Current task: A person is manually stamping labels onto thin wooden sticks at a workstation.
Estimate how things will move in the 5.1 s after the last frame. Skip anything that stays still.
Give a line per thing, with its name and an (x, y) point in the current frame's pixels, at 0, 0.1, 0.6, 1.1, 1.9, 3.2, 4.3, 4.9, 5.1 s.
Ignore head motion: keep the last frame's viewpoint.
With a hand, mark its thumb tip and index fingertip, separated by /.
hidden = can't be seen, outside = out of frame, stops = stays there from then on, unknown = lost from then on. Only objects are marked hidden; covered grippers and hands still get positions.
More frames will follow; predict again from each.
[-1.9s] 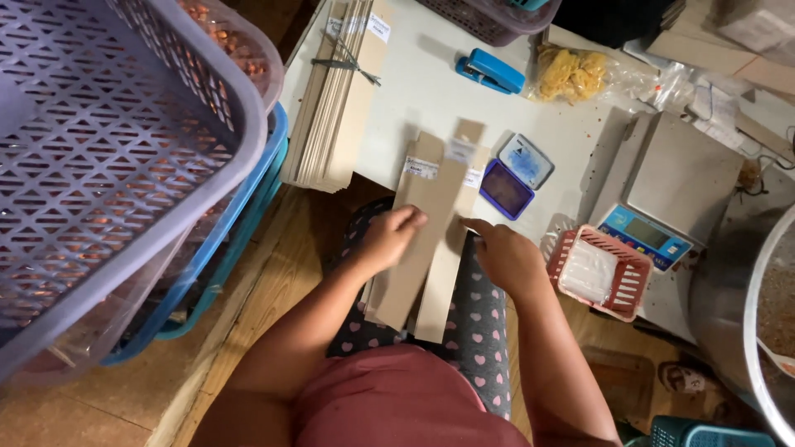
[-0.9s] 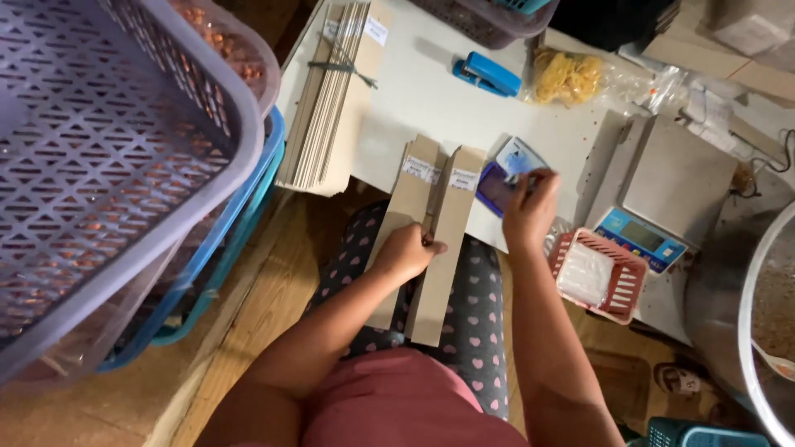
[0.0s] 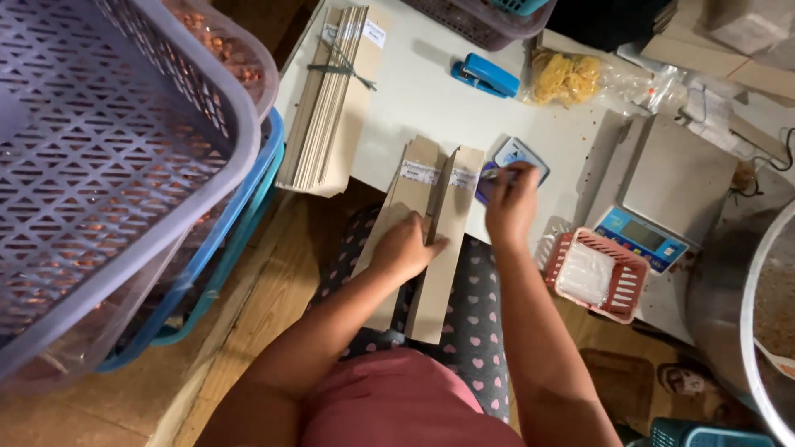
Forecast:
small hand stamp: (502, 176) (516, 179) (498, 169) (513, 172) (476, 179) (511, 195) (494, 183) (515, 181) (509, 191)
labeled wooden strip: (447, 246) (449, 245) (417, 228) (402, 232) hidden hidden hidden hidden hidden
labeled wooden strip: hidden hidden (449, 241) (444, 242) (404, 234) hidden hidden hidden hidden
left hand: (437, 240)/(422, 229) (449, 249)/(428, 242) (414, 224)/(406, 225) (448, 247)/(427, 234) (444, 239)/(424, 228) (440, 240)/(422, 233) (412, 226)/(402, 232) (445, 246)/(423, 241) (429, 237)/(419, 236)
right hand: (495, 175)/(501, 170) (514, 178)/(520, 175) (493, 170)/(504, 164) (512, 173)/(518, 168) (476, 182)/(483, 179) (511, 190)/(517, 188) (495, 182)/(502, 177) (507, 180)/(514, 174) (505, 188)/(511, 184)

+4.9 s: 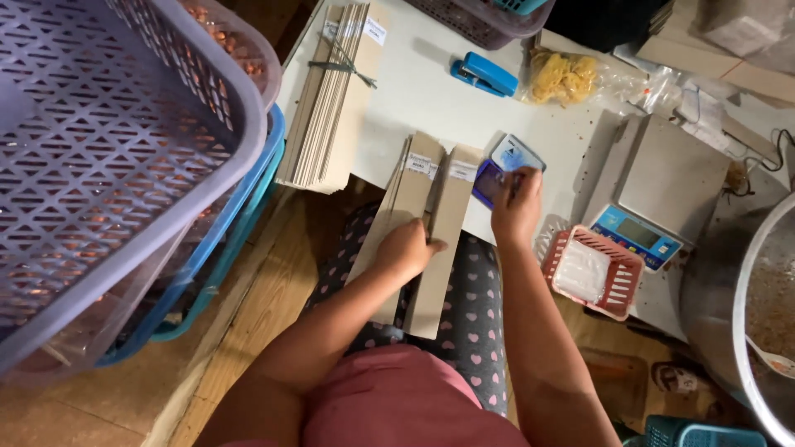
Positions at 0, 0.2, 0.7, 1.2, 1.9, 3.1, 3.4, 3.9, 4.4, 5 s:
small hand stamp: (512, 180) (506, 190) (472, 174) (505, 185) (514, 184) (506, 192) (496, 185) (468, 176) (526, 173) (519, 184)
labeled wooden strip: (443, 242) (435, 237) (402, 228) hidden hidden hidden hidden hidden hidden hidden
labeled wooden strip: hidden hidden (445, 243) (427, 234) (403, 228) hidden hidden hidden hidden hidden
labeled wooden strip: hidden hidden hidden hidden (443, 243) (400, 229) (400, 229) hidden hidden hidden
labeled wooden strip: hidden hidden hidden hidden hidden (445, 244) (438, 239) (397, 223) stops
left hand: (443, 244)/(421, 239) (427, 236)/(417, 234) (417, 227)/(407, 221) (421, 234)/(411, 235) (444, 246)/(422, 230) (437, 239)/(421, 236) (433, 249)/(418, 242) (413, 240)/(411, 223) (454, 315)/(465, 296) (418, 419)/(440, 388)
right hand: (504, 179)/(511, 173) (502, 186)/(508, 183) (468, 174)/(475, 171) (500, 184)/(507, 181) (512, 180)/(514, 176) (506, 188)/(512, 185) (499, 183)/(506, 180) (468, 173)/(473, 173) (531, 173)/(538, 169) (535, 178)/(540, 177)

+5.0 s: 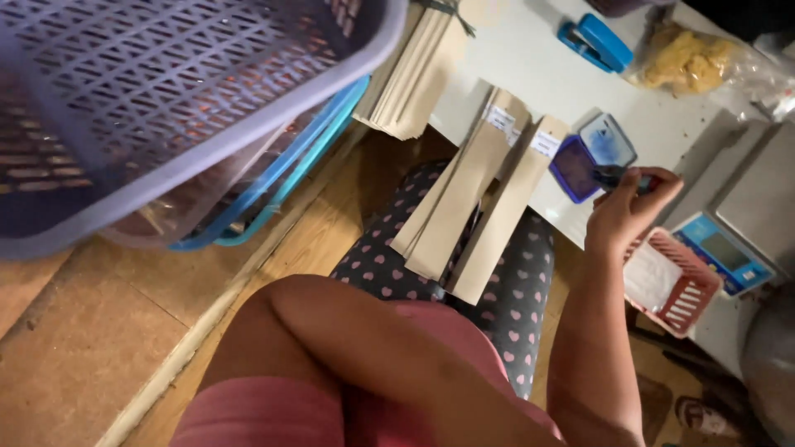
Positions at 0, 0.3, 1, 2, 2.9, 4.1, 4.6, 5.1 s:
small hand stamp: (620, 178) (631, 175) (590, 170) (619, 184) (602, 170) (599, 177) (559, 152) (604, 180)
labeled wooden strip: (509, 211) (509, 211) (504, 208) (481, 193) hidden hidden hidden hidden
labeled wooden strip: hidden hidden hidden (517, 215) (472, 192) hidden hidden hidden
labeled wooden strip: hidden hidden hidden hidden (511, 220) (497, 209) (473, 194) hidden
left hand: (479, 388)/(508, 364) (480, 433)/(526, 415) (492, 218)/(480, 213) (502, 215)/(488, 220) (509, 224)/(495, 202) (502, 197)/(487, 194) (507, 205)/(489, 180) (510, 204)/(498, 200)
right hand: (641, 175)/(649, 175) (636, 175)/(646, 170) (596, 167)/(604, 165) (626, 180)/(631, 180) (600, 169)/(607, 166) (593, 173)/(604, 172) (563, 156)/(572, 155) (604, 175)/(614, 174)

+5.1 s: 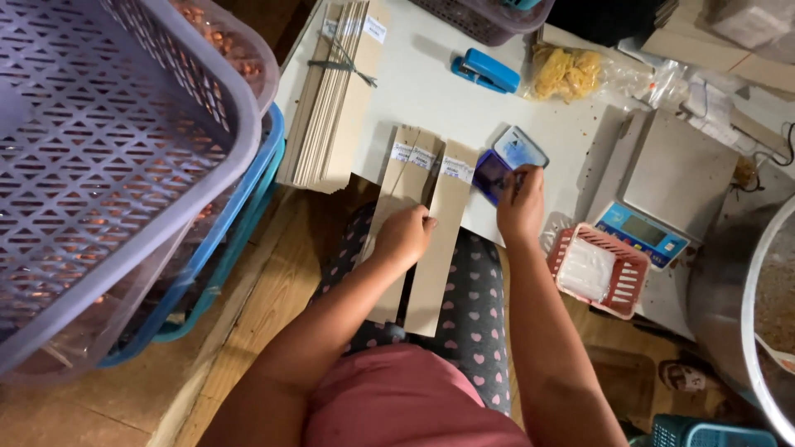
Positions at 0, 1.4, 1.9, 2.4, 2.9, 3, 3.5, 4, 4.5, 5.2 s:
small hand stamp: (511, 180) (501, 183) (480, 207) (485, 207) (475, 169) (466, 171) (503, 185) (458, 179) (501, 183) (464, 173)
labeled wooden strip: hidden (429, 239) (437, 237) (433, 232) (400, 224) hidden hidden hidden hidden hidden
labeled wooden strip: hidden hidden hidden hidden (442, 240) (442, 240) (433, 235) (395, 225) hidden hidden
labeled wooden strip: hidden hidden hidden hidden hidden hidden hidden (438, 242) (437, 239) (404, 226)
left hand: (435, 222)/(425, 221) (430, 216)/(422, 219) (432, 212)/(423, 214) (425, 214)/(418, 212) (423, 221)/(411, 210) (434, 228)/(423, 216) (437, 226)/(425, 219) (395, 205)/(389, 191) (433, 224)/(422, 218) (399, 200)/(395, 213)
right hand: (509, 175)/(517, 173) (501, 178)/(508, 175) (453, 224)/(481, 206) (455, 221)/(485, 211) (469, 170)/(478, 164) (463, 170)/(469, 166) (509, 179)/(514, 174) (455, 176)/(459, 178) (497, 177)/(504, 179) (460, 172)/(468, 168)

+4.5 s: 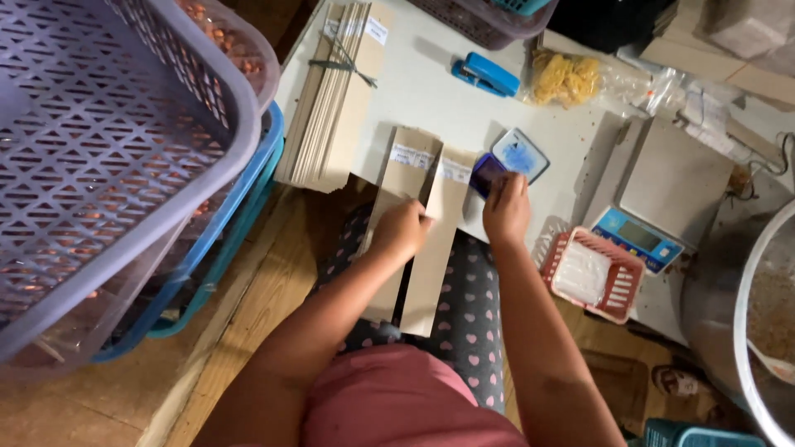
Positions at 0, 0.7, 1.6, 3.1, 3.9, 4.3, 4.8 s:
small hand stamp: (499, 185) (462, 174) (502, 180) (458, 181) (486, 177) (459, 171) (501, 179)
labeled wooden strip: (435, 240) (403, 226) (401, 224) hidden hidden hidden hidden
labeled wooden strip: hidden (435, 242) (435, 242) (383, 224) hidden hidden hidden
labeled wooden strip: hidden hidden hidden (437, 245) (409, 226) hidden hidden
left hand: (432, 225)/(420, 219) (398, 201)/(393, 213) (429, 212)/(419, 205) (387, 197)/(377, 196) (407, 200)/(399, 203) (408, 208)/(395, 197) (435, 226)/(420, 225)
right hand: (495, 179)/(502, 182) (459, 173)/(466, 170) (499, 177)/(505, 176) (458, 176)/(465, 173) (484, 174)/(492, 169) (457, 177)/(462, 173) (499, 178)/(506, 176)

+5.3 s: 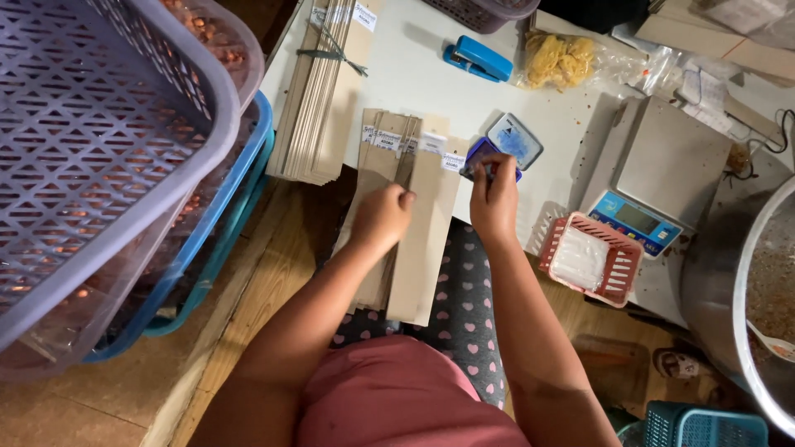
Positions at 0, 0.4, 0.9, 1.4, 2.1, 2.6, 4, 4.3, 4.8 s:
small hand stamp: (479, 171) (452, 165) (499, 166) (453, 169) (490, 166) (473, 165) (506, 170) (499, 174) (500, 181)
labeled wooden strip: (417, 220) (381, 213) hidden hidden hidden hidden hidden hidden hidden
labeled wooden strip: hidden (432, 234) (430, 227) (390, 215) hidden hidden hidden hidden hidden
labeled wooden strip: hidden hidden hidden (435, 234) (399, 220) hidden hidden hidden hidden
labeled wooden strip: hidden hidden hidden hidden (436, 235) (436, 235) (436, 235) (412, 220) (394, 217)
left hand: (413, 200)/(404, 203) (385, 189)/(370, 179) (428, 216)/(415, 216) (398, 194)/(388, 183) (397, 193)/(387, 198) (438, 226)/(420, 211) (440, 231)/(420, 215) (411, 204)/(400, 207) (390, 208)/(369, 187)
right hand: (480, 166)/(486, 162) (453, 163)/(460, 162) (496, 166)/(502, 162) (450, 162)/(455, 160) (488, 165)/(495, 160) (470, 161)/(476, 157) (505, 164)/(511, 163) (498, 172)/(504, 172) (495, 178)/(501, 177)

